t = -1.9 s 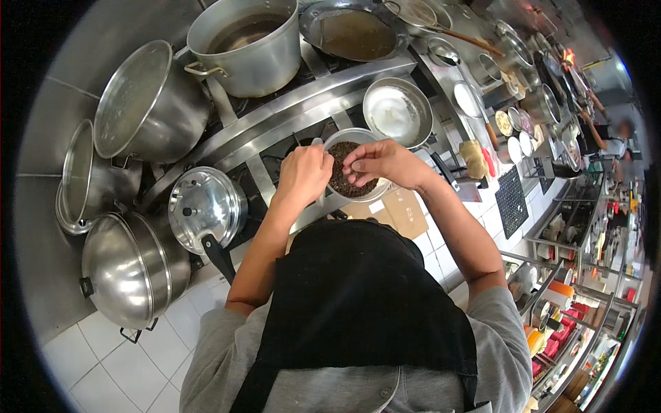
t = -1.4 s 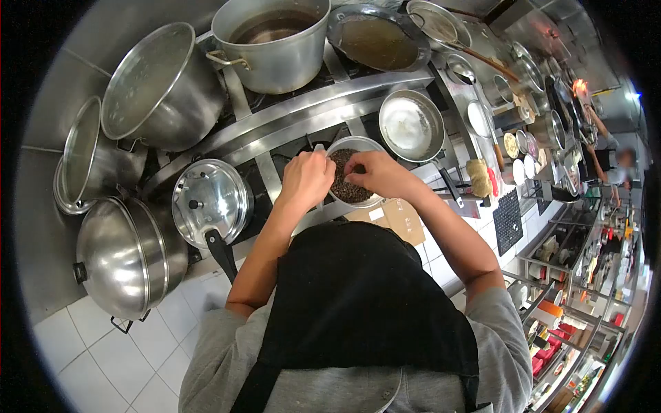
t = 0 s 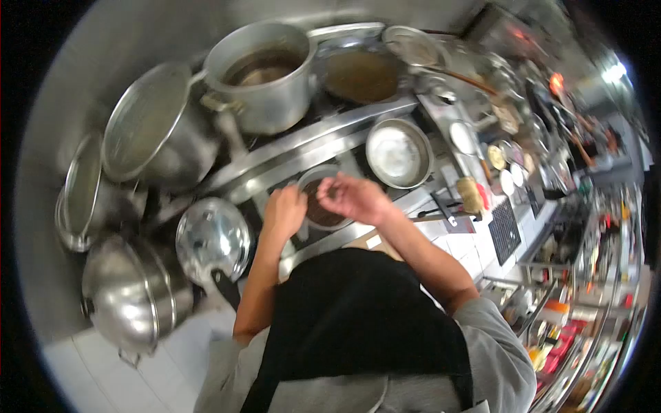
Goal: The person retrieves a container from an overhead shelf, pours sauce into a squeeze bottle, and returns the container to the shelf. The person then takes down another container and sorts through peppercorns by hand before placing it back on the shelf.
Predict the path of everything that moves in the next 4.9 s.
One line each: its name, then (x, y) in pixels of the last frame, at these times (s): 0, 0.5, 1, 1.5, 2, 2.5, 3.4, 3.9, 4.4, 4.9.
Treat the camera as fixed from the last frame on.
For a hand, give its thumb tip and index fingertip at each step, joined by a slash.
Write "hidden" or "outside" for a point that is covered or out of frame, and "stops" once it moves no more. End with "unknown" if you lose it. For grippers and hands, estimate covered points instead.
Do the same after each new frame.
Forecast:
clear plastic peppercorn container: (324, 198) (362, 202) (416, 229) (440, 249) (363, 257) (325, 256) (360, 282) (363, 402) outside outside
translucent plastic lid: hidden hidden hidden hidden hidden hidden (355, 302) outside outside outside
handful of peppercorns: (333, 193) (411, 233) (454, 257) (479, 271) hidden hidden hidden hidden hidden hidden
left hand: (301, 193)/(296, 200) (342, 189)/(333, 192) (408, 213)/(395, 212) (428, 235)/(417, 235) (339, 258)/(333, 261) (297, 258)/(294, 261) (369, 327)/(360, 312) (397, 398)/(378, 409) outside outside
right hand: (340, 174)/(328, 184) (463, 206)/(462, 210) (441, 293)/(441, 291) (481, 266)/(478, 263) (424, 46)/(391, 52) (347, 192)/(333, 204) (360, 249)/(342, 278) (351, 374)/(346, 396) outside outside

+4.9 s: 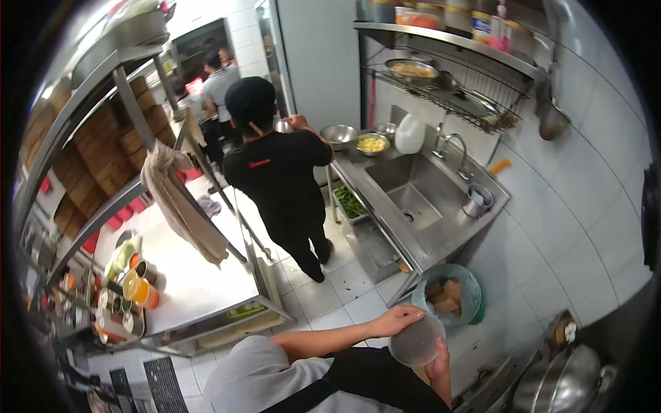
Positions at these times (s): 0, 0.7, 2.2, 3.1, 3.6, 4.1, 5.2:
clear plastic peppercorn container: (417, 340) (444, 266) outside hidden hidden hidden hidden
translucent plastic lid: (416, 339) (442, 265) outside hidden hidden hidden hidden
left hand: (422, 317)/(424, 317) (437, 269)/(433, 236) outside outside (488, 124)/(496, 127) (408, 338)/(407, 336) outside
right hand: (441, 338)/(428, 328) (465, 265)/(446, 260) (434, 239)/(434, 243) (439, 248)/(438, 260) (414, 316)/(424, 318) outside (299, 316)/(302, 315)

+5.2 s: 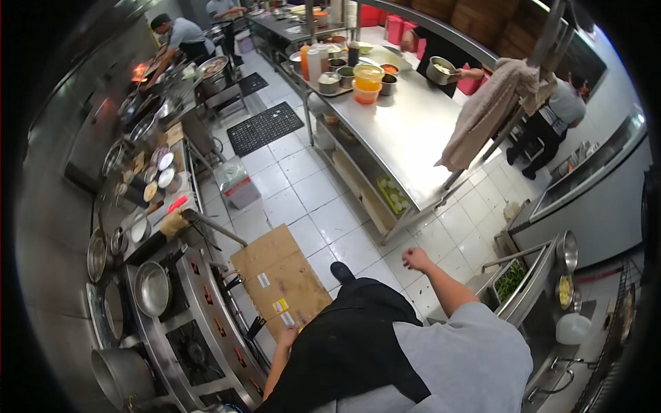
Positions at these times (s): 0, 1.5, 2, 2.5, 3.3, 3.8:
left hand: (298, 325)/(297, 328) (294, 228)/(291, 233) (295, 257)/(291, 260) (297, 269)/(293, 273) stops
right hand: (403, 255)/(403, 257) (390, 153)/(395, 145) stops

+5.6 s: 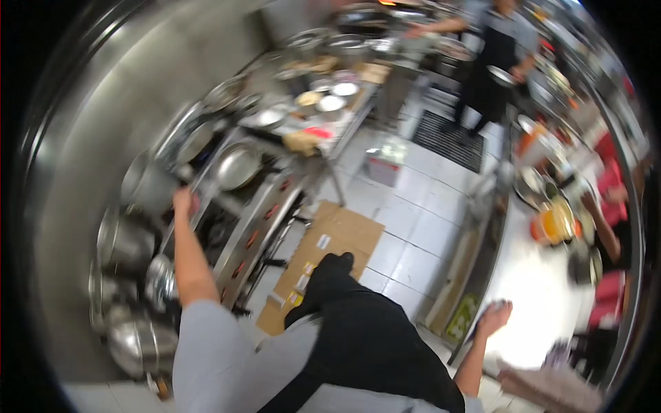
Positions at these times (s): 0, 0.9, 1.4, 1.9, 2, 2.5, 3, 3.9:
left hand: (196, 192)/(194, 198) (334, 281)/(330, 278) stops

